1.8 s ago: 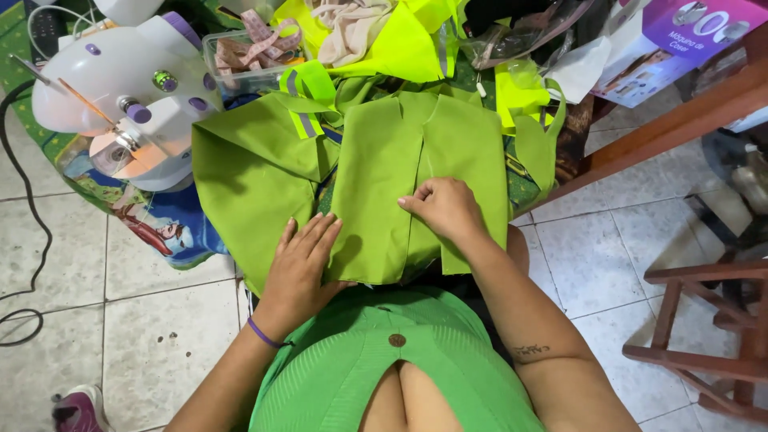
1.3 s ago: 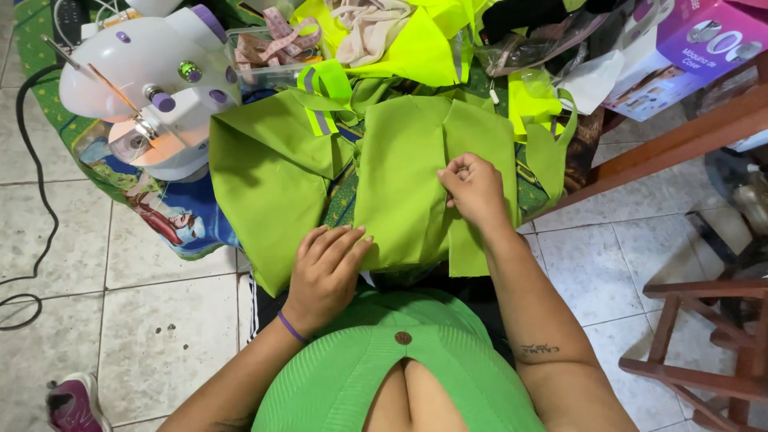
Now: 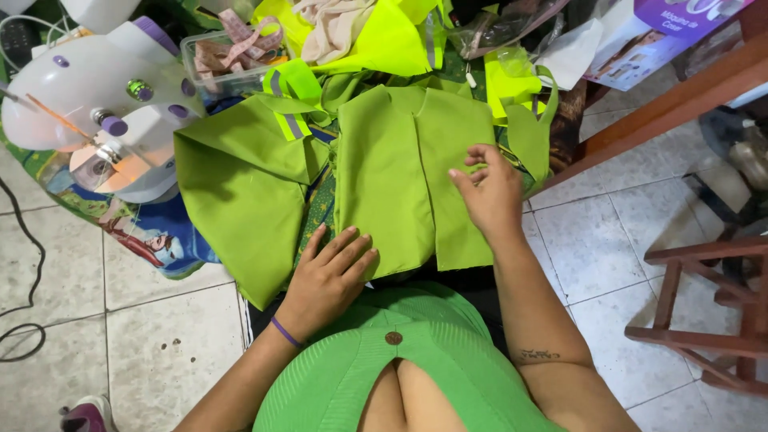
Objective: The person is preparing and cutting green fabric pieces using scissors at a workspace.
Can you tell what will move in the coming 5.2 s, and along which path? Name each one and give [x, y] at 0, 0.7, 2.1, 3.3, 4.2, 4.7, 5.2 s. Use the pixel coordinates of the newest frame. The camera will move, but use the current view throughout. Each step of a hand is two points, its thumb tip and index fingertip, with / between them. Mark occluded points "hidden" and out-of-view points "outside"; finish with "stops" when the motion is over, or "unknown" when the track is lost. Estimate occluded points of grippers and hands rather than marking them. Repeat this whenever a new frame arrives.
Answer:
green fabric vest piece: [414, 180] [418, 172] [381, 178] [476, 126] [401, 156] [439, 153] [552, 29]
left hand: [367, 271]/[376, 251] [374, 255]/[383, 242] [249, 185]/[256, 183] unknown
right hand: [455, 176]/[472, 155] [488, 242]/[484, 235] [454, 148]/[466, 147] [363, 261]/[362, 266] [484, 192]/[479, 188] [580, 125]/[579, 120] outside/[691, 6]

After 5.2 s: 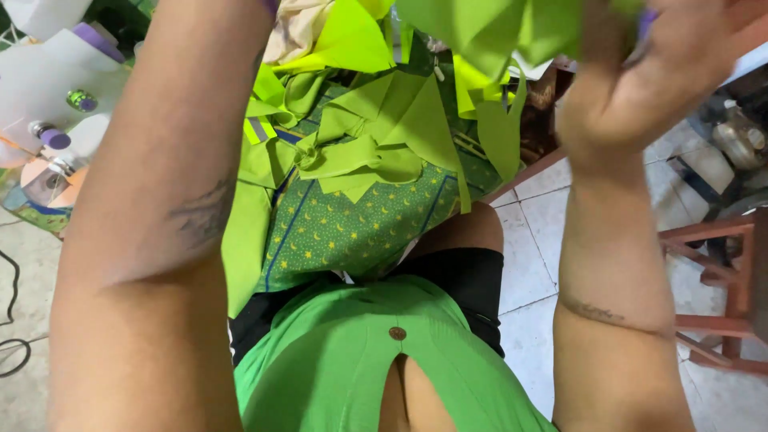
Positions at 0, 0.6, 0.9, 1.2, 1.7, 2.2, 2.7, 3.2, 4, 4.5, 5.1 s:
green fabric vest piece: [492, 30] [384, 118] [378, 123] [375, 128] [372, 133] [378, 140] [375, 135] [373, 133] [369, 146] [364, 147] [359, 144]
metal scissors: hidden hidden hidden hidden hidden hidden hidden [510, 171] [423, 278] [398, 266] [394, 256]
left hand: [274, 36]/[286, 41] [270, 147]/[282, 124] [319, 201]/[312, 176] [368, 238]/[361, 207] [367, 247]/[375, 238] [335, 220]/[334, 209] [357, 209]/[359, 193] [359, 219]/[357, 201] [368, 247]/[374, 251] stops
right hand: outside/[608, 7] [382, 249]/[384, 219] [520, 158]/[536, 149] [525, 162]/[520, 157] [505, 150]/[512, 122] [488, 131]/[504, 119] [492, 156]/[507, 132] [506, 190]/[535, 135] [454, 328]/[429, 312] [410, 298]/[398, 295] [398, 293]/[396, 285]

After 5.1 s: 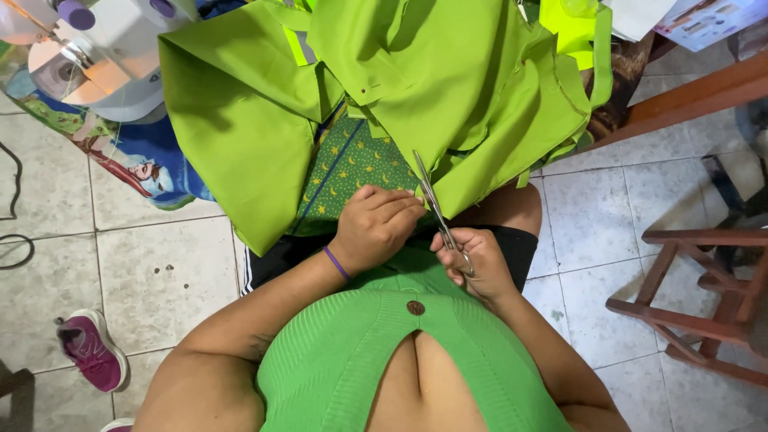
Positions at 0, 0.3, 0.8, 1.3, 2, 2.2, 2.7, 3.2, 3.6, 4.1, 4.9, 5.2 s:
green fabric vest piece: [444, 84] [444, 84] [444, 83] [445, 80] [442, 75] [441, 73] [440, 70] [437, 65] [436, 61] [429, 57] [420, 51] [419, 49]
metal scissors: [439, 216] [439, 214] [442, 215] [443, 215] [438, 208] [436, 198] [437, 193] [440, 187] [437, 172] [438, 169] [433, 154] [438, 152]
left hand: [419, 209]/[424, 211] [418, 205]/[421, 205] [410, 181]/[409, 195] [413, 173]/[411, 187] [414, 173]/[403, 189] stops
right hand: [439, 256]/[434, 246] [438, 257]/[437, 246] [436, 257]/[437, 244] [437, 257]/[441, 244] [436, 251]/[439, 240] [433, 242]/[436, 231] [436, 236]/[438, 226] [439, 230]/[443, 222] [437, 211]/[443, 205] [441, 212]/[446, 205] [440, 202]/[444, 189] [448, 199]/[451, 184]

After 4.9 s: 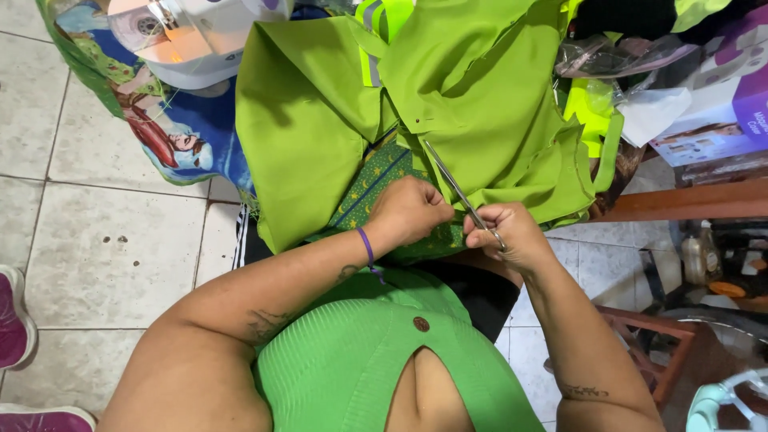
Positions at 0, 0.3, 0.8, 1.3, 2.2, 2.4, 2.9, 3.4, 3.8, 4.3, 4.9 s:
green fabric vest piece: [486, 108] [485, 106] [483, 101] [483, 99] [501, 119] [492, 115] [496, 116] [488, 110] [492, 117] [494, 118] [508, 126]
metal scissors: [463, 198] [467, 197] [468, 184] [467, 186] [567, 217] [511, 214] [543, 193] [564, 179] [598, 192] [635, 206] [748, 150]
thin green fabric strip: [430, 174] [433, 175] [431, 172] [428, 170] [282, 68] stops
left hand: [455, 212]/[439, 222] [455, 212]/[438, 223] [455, 212]/[440, 222] [454, 215]/[439, 225] [371, 110]/[387, 105] [395, 94]/[408, 86] [411, 77]/[414, 82] [433, 244]/[485, 226] [457, 217]/[474, 213] [445, 225]/[459, 219] [477, 217]/[462, 231]
right hand: [461, 243]/[464, 231] [467, 242]/[471, 228] [473, 232]/[475, 214] [475, 230]/[476, 215] [512, 247]/[551, 221] [485, 245]/[529, 228] [502, 222]/[536, 212] [517, 210]/[548, 214] [541, 209]/[577, 220] [587, 207]/[605, 215] [691, 136]/[724, 151]

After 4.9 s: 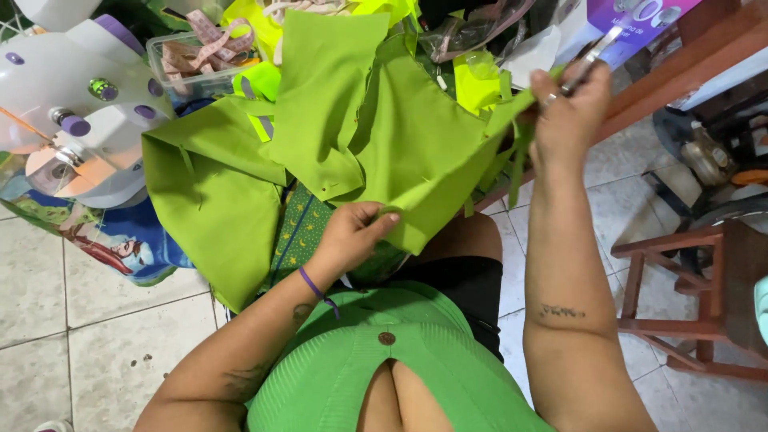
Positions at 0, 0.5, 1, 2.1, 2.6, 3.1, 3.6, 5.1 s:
metal scissors: [584, 66] [488, 79] [500, 73] [515, 80] [521, 87] [518, 89] [519, 100] [500, 178]
left hand: [398, 217]/[390, 234] [366, 209]/[356, 222] [364, 202]/[358, 211] [386, 199]/[381, 182] [417, 257]/[426, 228] [420, 273]/[438, 222] [420, 271]/[453, 217] [416, 247]/[430, 236]
right hand: [538, 74]/[566, 75] [468, 119]/[491, 111] [473, 113]/[487, 105] [495, 118]/[515, 111] [500, 120]/[520, 108] [493, 120]/[513, 115] [499, 126]/[519, 120] [508, 214]/[507, 197]

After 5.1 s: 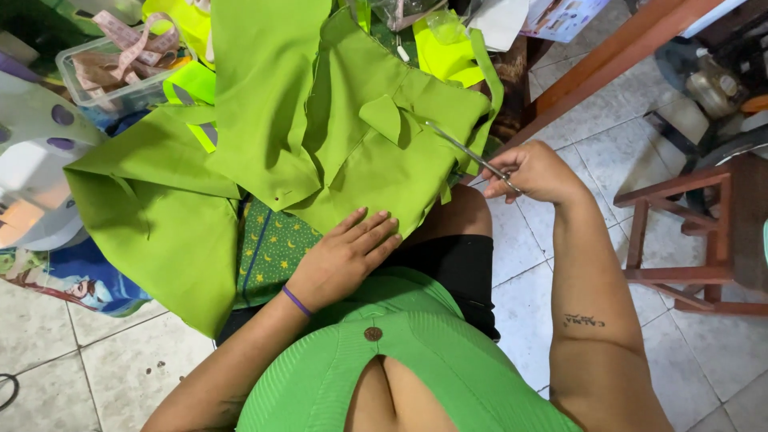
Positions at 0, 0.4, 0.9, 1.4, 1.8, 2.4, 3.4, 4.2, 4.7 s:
green fabric vest piece: [338, 126] [338, 136] [337, 139] [338, 138] [338, 133] [344, 131] [378, 147] [381, 143] [378, 140]
metal scissors: [475, 157] [472, 166] [470, 164] [472, 166] [472, 167] [472, 167] [494, 134] [450, 70] [433, 76]
left hand: [386, 250]/[400, 237] [376, 262]/[376, 260] [351, 266]/[346, 270] [278, 205]/[233, 175] [249, 162]/[191, 147] [246, 120]/[249, 113] [262, 176]/[270, 147] [300, 181]/[304, 175] [312, 194]/[327, 168]
right hand: [487, 197]/[484, 177] [485, 203]/[481, 190] [485, 201]/[484, 190] [486, 203]/[483, 190] [484, 205]/[483, 192] [483, 206]/[482, 193] [484, 185]/[489, 170] [474, 99]/[478, 86] [356, 215]/[344, 158]

